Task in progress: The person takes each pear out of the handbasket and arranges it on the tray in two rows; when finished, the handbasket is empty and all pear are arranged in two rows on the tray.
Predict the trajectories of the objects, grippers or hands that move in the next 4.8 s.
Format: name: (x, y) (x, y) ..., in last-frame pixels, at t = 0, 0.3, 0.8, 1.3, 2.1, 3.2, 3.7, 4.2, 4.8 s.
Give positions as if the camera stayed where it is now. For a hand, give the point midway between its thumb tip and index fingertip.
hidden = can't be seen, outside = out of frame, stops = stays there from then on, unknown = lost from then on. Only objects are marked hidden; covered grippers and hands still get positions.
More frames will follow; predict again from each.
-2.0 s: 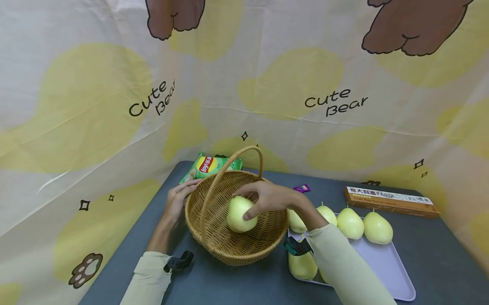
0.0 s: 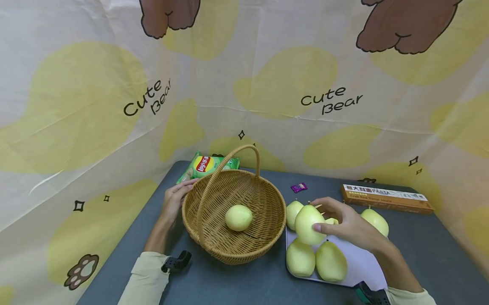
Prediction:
pale yellow-green pear: (310, 225) (322, 231) (339, 239) (358, 243) (363, 255) (364, 265) stops
right hand: (309, 216) (322, 221) (344, 228) (363, 233) (365, 242) (364, 250) (365, 254) (365, 254) (367, 247)

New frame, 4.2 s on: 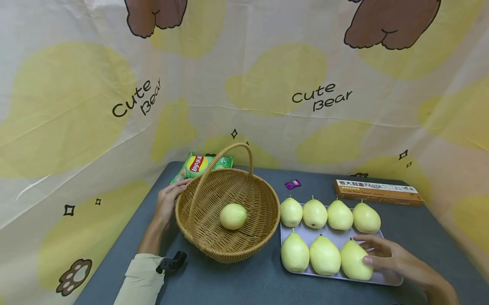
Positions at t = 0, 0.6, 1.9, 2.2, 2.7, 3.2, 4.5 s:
right hand: (358, 247) (360, 241) (309, 212) (294, 203) (272, 191) (252, 184) (232, 179)

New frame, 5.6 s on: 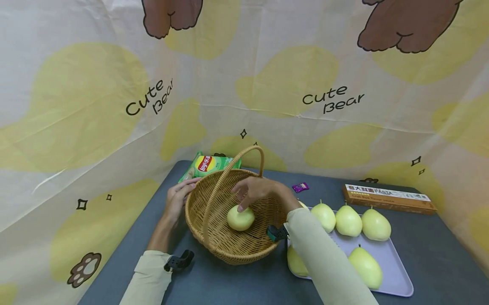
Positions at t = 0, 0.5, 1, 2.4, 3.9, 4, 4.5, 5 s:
pale yellow-green pear: (241, 218) (241, 218) (240, 218) (245, 194) (306, 206) (311, 207) (337, 218) (361, 230)
right hand: (230, 203) (232, 211) (232, 217) (239, 190) (299, 203) (305, 204) (332, 213) (357, 221)

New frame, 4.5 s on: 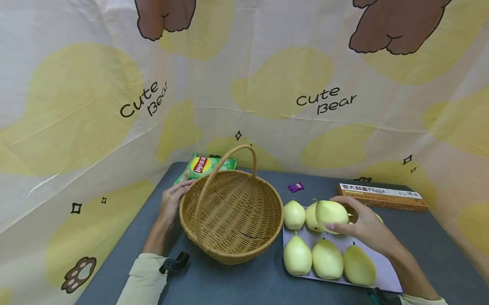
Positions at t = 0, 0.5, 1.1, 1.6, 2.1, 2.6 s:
pale yellow-green pear: (332, 216) (355, 228) (376, 237) (391, 254) (391, 267) hidden
right hand: (326, 211) (351, 219) (375, 229) (390, 243) (390, 257) unknown

